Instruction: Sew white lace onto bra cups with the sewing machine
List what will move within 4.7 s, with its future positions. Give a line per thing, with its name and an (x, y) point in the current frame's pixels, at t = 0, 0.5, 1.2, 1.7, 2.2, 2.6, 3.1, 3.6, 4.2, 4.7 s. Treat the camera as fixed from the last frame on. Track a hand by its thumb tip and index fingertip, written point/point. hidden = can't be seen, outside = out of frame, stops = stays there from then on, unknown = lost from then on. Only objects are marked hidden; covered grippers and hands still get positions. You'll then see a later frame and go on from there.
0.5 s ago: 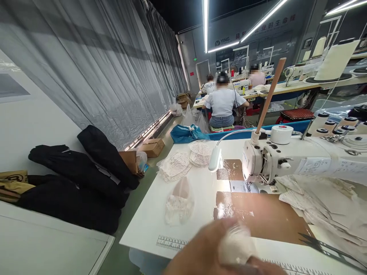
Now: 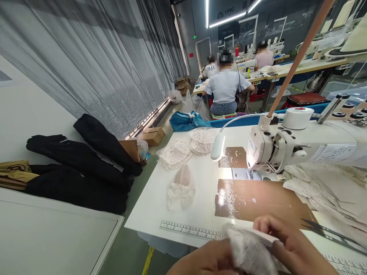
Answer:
bra cup with white lace: (251, 251) (253, 243) (249, 228) (246, 217) (238, 236) (234, 237) (236, 235) (245, 236) (250, 216) (247, 221)
left hand: (244, 272)/(255, 266) (248, 258)/(255, 251) (244, 238)/(237, 207) (252, 254)/(244, 248) (244, 249)/(242, 231) (238, 248)/(233, 229) (242, 232)/(236, 228) (245, 231)/(239, 231) (237, 239)/(245, 223) (259, 253)/(252, 241)
right hand: (263, 241)/(273, 249) (266, 234)/(255, 211) (259, 221)/(264, 236) (266, 208)/(266, 223) (241, 234)/(243, 241) (241, 222)/(246, 239) (245, 222)/(249, 238) (253, 218)/(247, 212) (267, 193)/(267, 205) (264, 195)/(259, 202)

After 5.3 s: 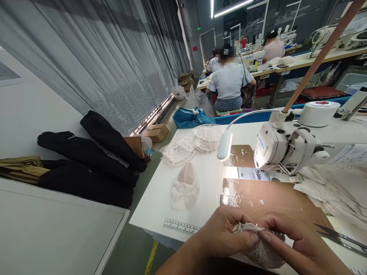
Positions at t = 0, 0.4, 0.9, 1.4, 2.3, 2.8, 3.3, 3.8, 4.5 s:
bra cup with white lace: (259, 244) (264, 242) (265, 230) (266, 232) (276, 238) (231, 171) (249, 175) (251, 176) (247, 169)
left hand: (261, 242)/(256, 236) (261, 234)/(251, 229) (262, 223)/(254, 222) (263, 225)/(259, 218) (274, 225)/(265, 225) (230, 169)/(229, 179) (262, 196)/(256, 203) (260, 185)/(264, 183) (257, 177)/(260, 174)
right hand: (261, 234)/(261, 245) (258, 222)/(269, 236) (261, 217)/(268, 231) (262, 217)/(273, 227) (266, 216)/(279, 231) (289, 198)/(289, 209) (271, 197)/(262, 198) (281, 195)/(261, 188) (281, 196)/(258, 182)

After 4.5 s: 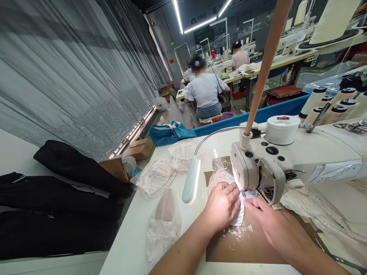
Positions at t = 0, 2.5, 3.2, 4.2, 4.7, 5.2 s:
bra cup with white lace: (164, 227) outside outside outside (236, 272) outside
bra cup with white lace: (228, 196) (160, 225) stops
left hand: (241, 201)/(245, 193) outside outside/(228, 263) outside outside outside/(223, 256)
right hand: (270, 217)/(245, 202) outside outside (258, 266)/(250, 274) outside outside

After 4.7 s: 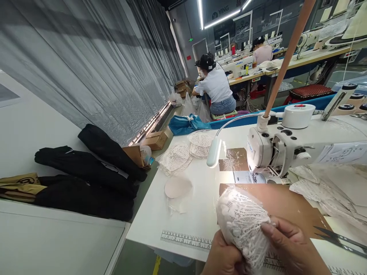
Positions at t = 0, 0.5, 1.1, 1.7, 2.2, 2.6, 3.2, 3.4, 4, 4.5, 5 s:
bra cup with white lace: (243, 225) (244, 244) (250, 255) (249, 255) (252, 255) (256, 247) (218, 177) (236, 186) (239, 181) (240, 177) (236, 176)
left hand: (259, 252)/(257, 231) (241, 260)/(233, 212) (233, 259)/(228, 215) (250, 244)/(247, 252) (256, 248)/(256, 246) (260, 234)/(255, 240) (221, 179)/(221, 189) (252, 198)/(257, 201) (256, 190)/(257, 192) (254, 186)/(255, 183) (248, 183)/(250, 174)
right hand: (261, 224)/(260, 235) (255, 237)/(258, 245) (253, 244)/(253, 247) (250, 234)/(258, 250) (250, 235)/(258, 247) (258, 227)/(265, 238) unknown

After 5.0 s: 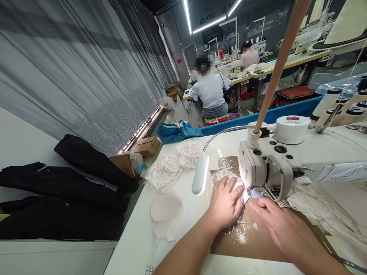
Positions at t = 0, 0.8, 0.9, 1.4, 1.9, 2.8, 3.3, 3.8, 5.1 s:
bra cup with white lace: (231, 191) (257, 244) (257, 243) (249, 232) (244, 211) (242, 212) (242, 213) (243, 214) (230, 189)
left hand: (244, 200)/(245, 189) (258, 236)/(260, 219) (258, 233)/(259, 213) (248, 222)/(251, 199) (244, 221)/(248, 219) (250, 230)/(256, 228) (248, 229)/(258, 227) (248, 231)/(255, 215) (240, 205)/(249, 197)
right hand: (274, 217)/(250, 205) (271, 217)/(254, 208) (271, 216)/(255, 209) (270, 213)/(252, 205) (277, 217)/(260, 212) (278, 234)/(264, 235) (277, 231)/(266, 235) (273, 229)/(265, 233) (270, 211)/(250, 199)

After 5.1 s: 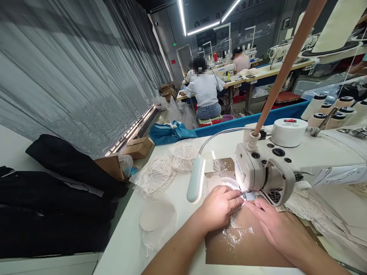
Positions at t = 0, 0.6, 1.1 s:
bra cup with white lace: (226, 192) (223, 191) (241, 229)
left hand: (236, 209)/(245, 200) (234, 206)/(242, 195) (242, 218)/(241, 218)
right hand: (265, 214)/(245, 202) (267, 215)/(246, 204) (266, 216)/(249, 208)

